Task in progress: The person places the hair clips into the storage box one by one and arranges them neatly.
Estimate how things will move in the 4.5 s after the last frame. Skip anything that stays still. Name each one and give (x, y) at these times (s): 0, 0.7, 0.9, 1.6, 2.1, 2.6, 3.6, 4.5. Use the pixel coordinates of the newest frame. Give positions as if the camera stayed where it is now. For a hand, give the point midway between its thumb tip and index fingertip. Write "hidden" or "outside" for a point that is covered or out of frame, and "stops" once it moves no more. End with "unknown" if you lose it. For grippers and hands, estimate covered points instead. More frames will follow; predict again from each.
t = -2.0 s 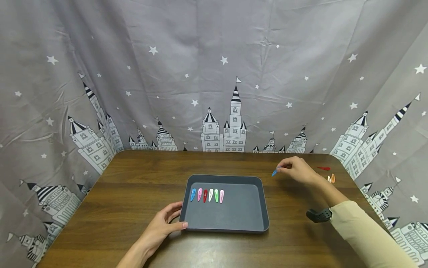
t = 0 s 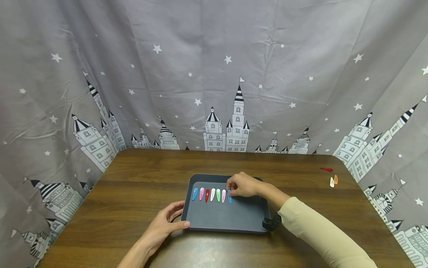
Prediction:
right hand: (221, 193) (220, 193) (221, 191) (234, 185) (247, 181) (264, 175) (318, 174) (323, 181)

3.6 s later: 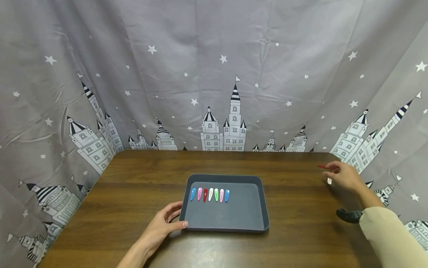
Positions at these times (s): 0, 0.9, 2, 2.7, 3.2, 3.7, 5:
white hair clip: (329, 180) (328, 177) (311, 172) (288, 171) (273, 172) (261, 173) (233, 194)
right hand: (315, 171) (321, 178) (303, 174) (281, 172) (267, 174) (255, 174) (226, 194)

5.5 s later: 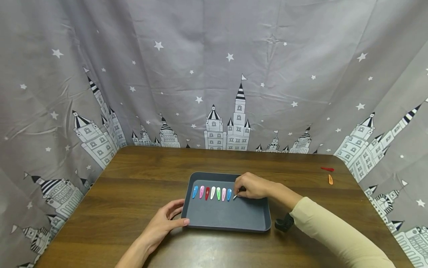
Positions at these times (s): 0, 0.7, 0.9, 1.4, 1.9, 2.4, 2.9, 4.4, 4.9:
right hand: (228, 195) (226, 193) (227, 191) (237, 185) (254, 177) (277, 170) (299, 164) (322, 180) (322, 182)

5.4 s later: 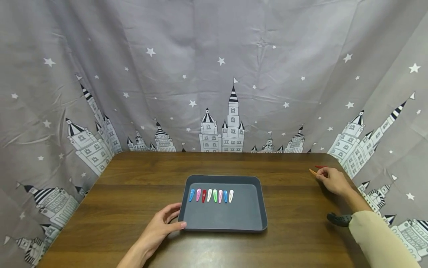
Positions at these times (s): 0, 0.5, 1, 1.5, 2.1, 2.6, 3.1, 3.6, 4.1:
orange hair clip: (314, 173) (295, 167) (279, 168) (264, 173) (246, 180) (238, 194) stops
right hand: (308, 176) (290, 170) (275, 171) (261, 174) (242, 180) (232, 190) (228, 193) (227, 193) (234, 187)

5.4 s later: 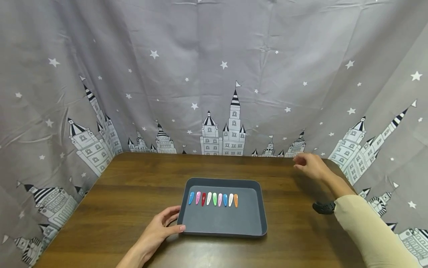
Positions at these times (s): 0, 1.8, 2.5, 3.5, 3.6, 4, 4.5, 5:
red hair clip: hidden hidden (317, 176) (284, 178) (281, 178) (270, 182) (256, 188) (244, 200)

